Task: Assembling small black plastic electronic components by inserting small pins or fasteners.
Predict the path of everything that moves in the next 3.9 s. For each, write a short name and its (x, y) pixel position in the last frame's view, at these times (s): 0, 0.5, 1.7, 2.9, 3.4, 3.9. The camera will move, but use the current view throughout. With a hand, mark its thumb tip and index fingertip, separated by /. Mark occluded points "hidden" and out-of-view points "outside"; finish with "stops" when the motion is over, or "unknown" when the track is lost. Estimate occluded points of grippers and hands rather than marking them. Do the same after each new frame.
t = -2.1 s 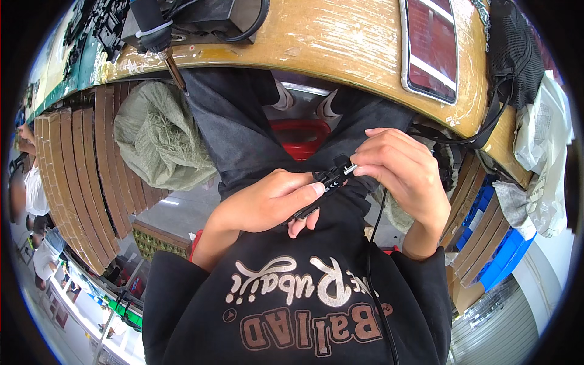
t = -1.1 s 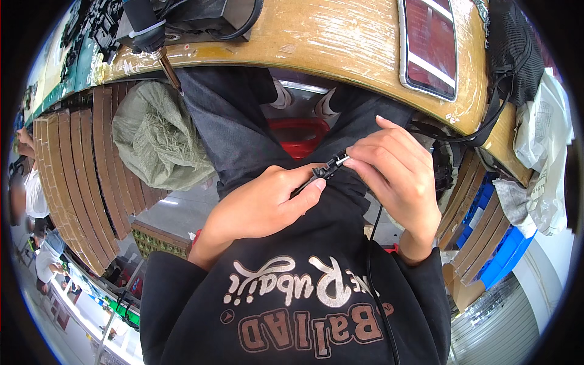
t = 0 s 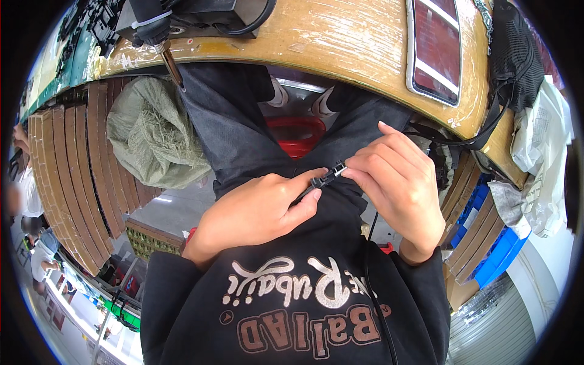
black plastic toy car chassis: (310, 187) (312, 187) (261, 191) (210, 146) (213, 139) (211, 141)
left hand: (316, 197)/(317, 176) (316, 198)/(316, 179) (260, 153)/(301, 155) (201, 107)/(196, 96) stops
right hand: (355, 175)/(361, 164) (356, 174)/(364, 169) (307, 155)/(300, 143) (224, 162)/(233, 136) (230, 155)/(234, 131) (226, 156)/(231, 130)

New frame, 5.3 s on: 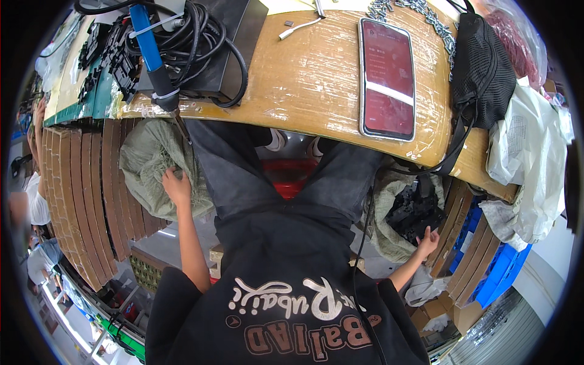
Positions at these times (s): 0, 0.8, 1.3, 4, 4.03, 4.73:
green woven sack: (160, 169) (177, 161) (165, 168) (167, 166) (168, 163) (160, 171)
left hand: (183, 172)/(173, 168) (147, 199)/(141, 192) (159, 185)/(156, 187) (101, 151)/(110, 148) (106, 154)/(113, 154) (153, 180)/(163, 181)
right hand: (429, 226)/(431, 229) (198, 236)/(196, 230) (203, 154)/(191, 150) (181, 123)/(183, 127) (184, 126)/(189, 127) (165, 136)/(173, 138)

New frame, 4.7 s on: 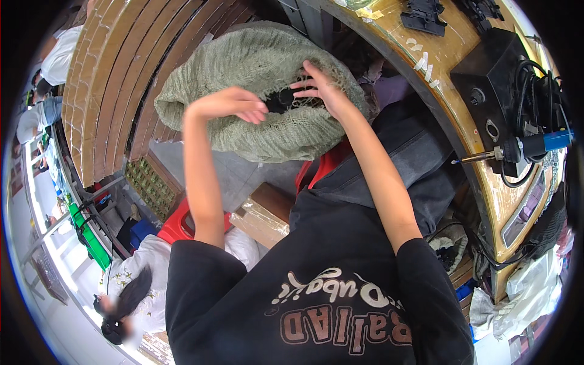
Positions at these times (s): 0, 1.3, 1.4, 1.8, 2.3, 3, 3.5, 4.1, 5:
green woven sack: (263, 93) (276, 89) (277, 89) (277, 87) (281, 89) (282, 92) (282, 93) (301, 108) (301, 108)
bunch of black plastic chassis: hidden hidden hidden hidden (261, 68) (252, 121) (332, 208) hidden hidden
left hand: (255, 101)/(260, 106) (262, 47)/(245, 67) (265, 49)/(247, 61) (271, 47)/(270, 52) (282, 51)/(270, 55) (254, 115)/(258, 114) (313, 235)/(354, 209) unknown
right hand: (304, 62)/(299, 68) (318, 73)/(304, 75) (318, 71)/(304, 74) (317, 73)/(303, 76) (320, 69)/(309, 71) (320, 69)/(314, 69) (328, 103)/(330, 94) (504, 251)/(506, 243) (547, 173)/(550, 170)

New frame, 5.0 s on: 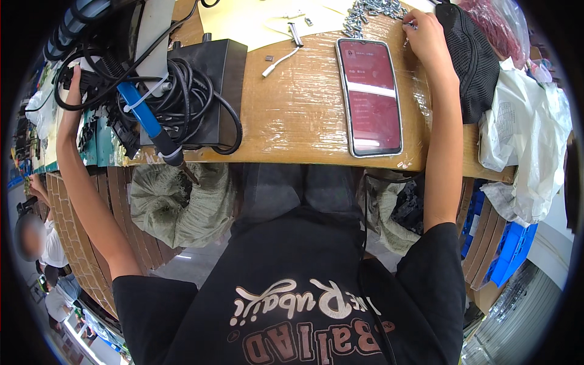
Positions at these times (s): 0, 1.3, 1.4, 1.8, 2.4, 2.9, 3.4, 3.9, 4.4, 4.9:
black plastic toy car chassis: hidden (287, 231) (295, 230) (312, 212) (316, 222) (311, 231) (311, 233) (312, 236) (312, 234) (297, 254)
small silver metal pin: (410, 25) (425, 104) (426, 115) (341, 199) (336, 204) (335, 215) (333, 219) (336, 222) (334, 217) (278, 203)
left hand: (71, 75)/(94, 65) (269, 227)/(304, 218) (290, 230)/(302, 212) (316, 221)/(307, 200) (319, 235)/(312, 216) (310, 243)/(309, 228) (308, 246)/(309, 232) (308, 249)/(308, 236) (308, 250)/(306, 235) (292, 253)/(319, 237)
right hand: (407, 23)/(408, 17) (443, 86)/(441, 78) (428, 120)/(428, 110) (344, 204)/(341, 192) (338, 207)/(345, 198) (340, 216)/(349, 210) (340, 218)/(349, 215) (344, 224)/(353, 216) (339, 219)/(346, 212) (314, 259)/(310, 245)

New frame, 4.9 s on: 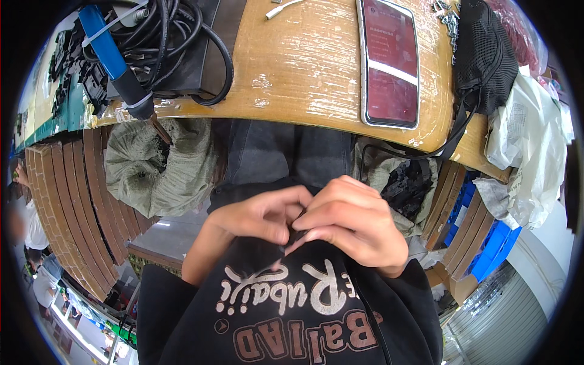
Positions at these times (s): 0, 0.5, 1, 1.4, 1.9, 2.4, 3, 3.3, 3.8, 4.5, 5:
black plastic toy car chassis: (290, 235) (232, 201) (204, 192) (203, 191) (200, 187) (200, 187) (385, 202) (414, 201) hidden hidden hidden
small silver metal pin: (268, 171) (215, 154) hidden hidden hidden hidden hidden hidden hidden hidden hidden
black plastic toy car chassis: (96, 89) (96, 89) (96, 89) (96, 89) (96, 89) (96, 89) (96, 89) (96, 89) (98, 94) (101, 194) (267, 223)
left hand: (284, 235)/(314, 215) (226, 167)/(221, 167) (187, 160)/(187, 154) (185, 165)/(190, 155) (182, 160)/(186, 150) (181, 159)/(181, 151) (102, 143)/(106, 140) (90, 94)/(70, 103) (84, 91)/(87, 93) (108, 193)/(107, 184) (261, 240)/(262, 225)
right hand: (310, 243)/(307, 227) (254, 192)/(253, 185) (212, 192)/(207, 184) (212, 196)/(208, 187) (208, 191)/(205, 182) (210, 190)/(210, 183) (393, 204)/(393, 197) (423, 193)/(421, 192) (426, 191)/(425, 192) (437, 12)/(438, 2) outside

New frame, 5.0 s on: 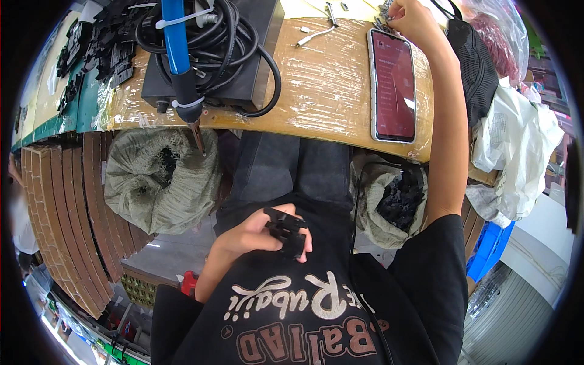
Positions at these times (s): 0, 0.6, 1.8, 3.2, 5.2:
black plastic toy car chassis: (287, 232) (313, 213) (313, 209) (317, 209) (319, 211)
small silver metal pin: hidden (429, 38) (332, 204) (338, 189) (339, 195)
left hand: (281, 248)/(283, 234) (305, 232)/(324, 201) (339, 224)/(323, 190) (327, 218)/(322, 206) (327, 220)/(318, 210)
right hand: (395, 21)/(396, 18) (429, 30)/(430, 26) (328, 209)/(337, 198) (340, 192)/(348, 184) (339, 197)/(350, 191)

